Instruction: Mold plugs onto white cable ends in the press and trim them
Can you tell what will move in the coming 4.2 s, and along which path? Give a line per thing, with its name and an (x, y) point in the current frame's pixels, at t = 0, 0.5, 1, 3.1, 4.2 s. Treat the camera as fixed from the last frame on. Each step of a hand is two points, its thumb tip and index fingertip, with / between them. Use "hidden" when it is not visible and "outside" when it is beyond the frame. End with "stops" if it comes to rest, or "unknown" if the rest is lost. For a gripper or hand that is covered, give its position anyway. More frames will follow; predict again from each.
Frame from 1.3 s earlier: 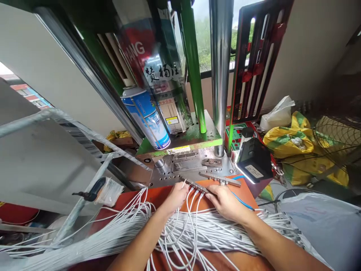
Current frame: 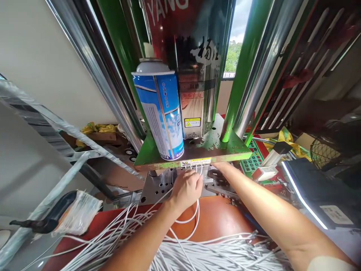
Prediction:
bunch of three white cables: (191, 211) (201, 206) (201, 202) (194, 192) (194, 192)
blue-handled cutters: (248, 210) (248, 210) (248, 210) (248, 210) (242, 200)
left hand: (201, 176)/(199, 186) (194, 172)/(197, 167) (183, 173)/(184, 175) outside outside

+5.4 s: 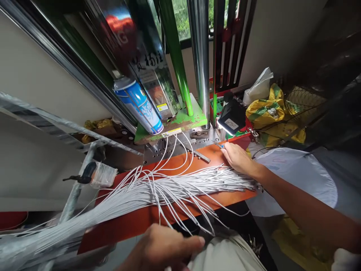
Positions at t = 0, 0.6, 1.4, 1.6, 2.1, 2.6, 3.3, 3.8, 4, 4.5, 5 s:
blue-handled cutters: (223, 148) (186, 158) (183, 163) (183, 163) (188, 159) stops
left hand: (183, 264)/(195, 237) (167, 147)/(181, 146) (173, 154)/(175, 163) (173, 154)/(176, 160) (174, 158)/(173, 153) (174, 161)/(173, 154) (172, 163)/(172, 156) (170, 164)/(172, 158) (170, 163)/(173, 156) stops
right hand: (223, 149)/(224, 154) (187, 160)/(191, 164) (186, 160)/(196, 172) (186, 160)/(194, 173) (190, 160)/(193, 166) stops

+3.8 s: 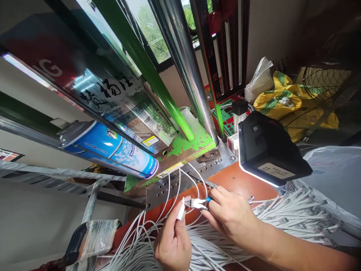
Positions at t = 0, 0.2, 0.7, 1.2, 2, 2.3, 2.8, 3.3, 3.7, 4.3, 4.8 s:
blue-handled cutters: (201, 203) (202, 204) (201, 202) (202, 204) (205, 223) (219, 247) outside (236, 266) outside (237, 261) (230, 251)
single white cable with plug: (182, 209) (183, 209) (181, 211) (179, 213) (184, 231) (193, 246) outside (210, 270) outside (208, 256) (204, 250)
left hand: (178, 217)/(179, 206) (177, 216)/(180, 205) (177, 214)/(179, 207) (177, 215)/(178, 209) (180, 235)/(188, 228) (197, 245)/(196, 263) outside outside outside (200, 255)/(212, 261) (200, 250)/(209, 255)
right hand: (205, 209)/(212, 214) (205, 210)/(213, 215) (204, 207)/(210, 212) (204, 211)/(213, 216) (211, 232)/(222, 237) (225, 259)/outside outside outside outside outside (239, 270)/outside

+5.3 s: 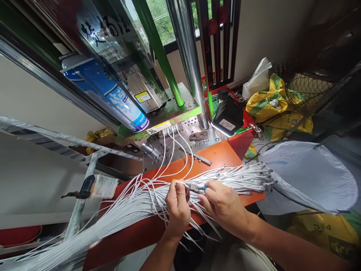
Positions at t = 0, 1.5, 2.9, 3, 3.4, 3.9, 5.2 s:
blue-handled cutters: (199, 188) (197, 191) (195, 189) (195, 191) (202, 209) (199, 189) (201, 194)
left hand: (181, 184)/(186, 192) (176, 180)/(182, 191) (176, 182)/(179, 197) (177, 181)/(179, 196) (185, 183)/(182, 199) (181, 183)/(184, 198) (188, 188)/(185, 200)
right hand: (202, 193)/(209, 204) (200, 198)/(205, 207) (197, 195)/(202, 205) (197, 195)/(204, 208) (203, 195)/(216, 216) (200, 197)/(205, 207) (202, 198)/(217, 212)

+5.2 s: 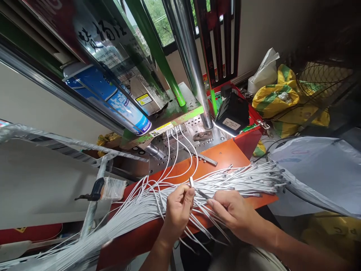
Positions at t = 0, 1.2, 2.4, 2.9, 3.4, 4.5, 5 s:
blue-handled cutters: (206, 197) (205, 191) (204, 195) (213, 190) (223, 199) (218, 201) (217, 217)
single white cable with plug: (191, 184) (188, 182) (188, 180) (194, 192) (205, 198) (201, 205) (199, 209)
left hand: (193, 190)/(191, 203) (190, 189)/(191, 200) (189, 182)/(188, 197) (195, 196)/(193, 209) (208, 202)/(208, 211) (194, 206)/(194, 220) (193, 213)/(200, 206)
right hand: (208, 201)/(224, 216) (208, 198)/(214, 209) (206, 191)/(217, 213) (218, 194)/(227, 202) (229, 204)/(238, 218) (221, 207)/(235, 217) (216, 210)/(225, 237)

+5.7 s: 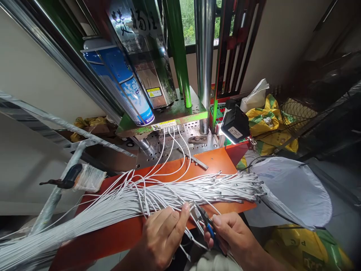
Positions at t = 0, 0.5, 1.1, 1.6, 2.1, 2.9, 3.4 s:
blue-handled cutters: (207, 224) (265, 188) (270, 198) (221, 213) (220, 213) (218, 204) (221, 217)
single white cable with plug: (191, 209) (185, 215) (206, 211) (207, 220) (204, 214) (208, 218) (208, 220)
left hand: (177, 223)/(189, 208) (173, 225)/(179, 220) (201, 215)/(207, 206) (204, 222)/(209, 226) (199, 220)/(205, 220) (199, 225)/(208, 220) (205, 226)/(211, 230)
right hand: (212, 217)/(205, 244) (270, 186)/(268, 205) (268, 205)/(267, 213) (213, 218)/(220, 228) (222, 222)/(234, 229) (214, 218)/(218, 223) (213, 223)/(224, 233)

